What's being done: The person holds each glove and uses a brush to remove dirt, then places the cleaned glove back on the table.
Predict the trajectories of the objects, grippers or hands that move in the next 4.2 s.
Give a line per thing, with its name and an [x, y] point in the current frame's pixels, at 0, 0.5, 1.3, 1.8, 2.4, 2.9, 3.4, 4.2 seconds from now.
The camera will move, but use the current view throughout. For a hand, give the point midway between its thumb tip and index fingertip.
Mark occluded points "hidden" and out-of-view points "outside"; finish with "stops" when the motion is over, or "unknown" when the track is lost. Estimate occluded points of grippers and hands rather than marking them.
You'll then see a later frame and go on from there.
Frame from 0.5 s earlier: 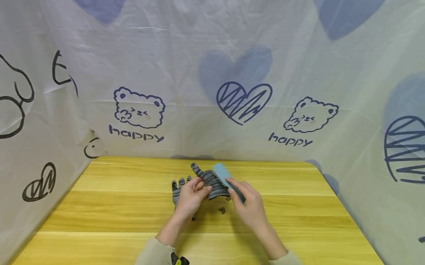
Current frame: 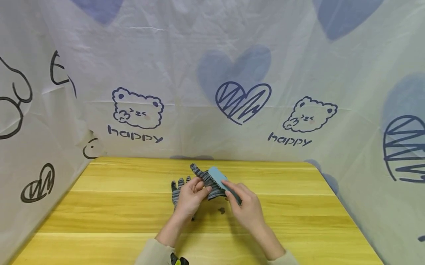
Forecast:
gray striped knit glove: [210, 183] [212, 182] [207, 178] [186, 174] [159, 182] [147, 195] stops
light blue brush: [224, 184] [227, 182] [238, 176] [257, 176] [262, 197] [265, 207] [266, 209] [264, 211]
left hand: [209, 183] [205, 178] [200, 174] [179, 169] [153, 177] [143, 187] [133, 188] [145, 194]
right hand: [223, 184] [225, 182] [235, 176] [253, 175] [258, 193] [259, 199] [259, 202] [257, 203]

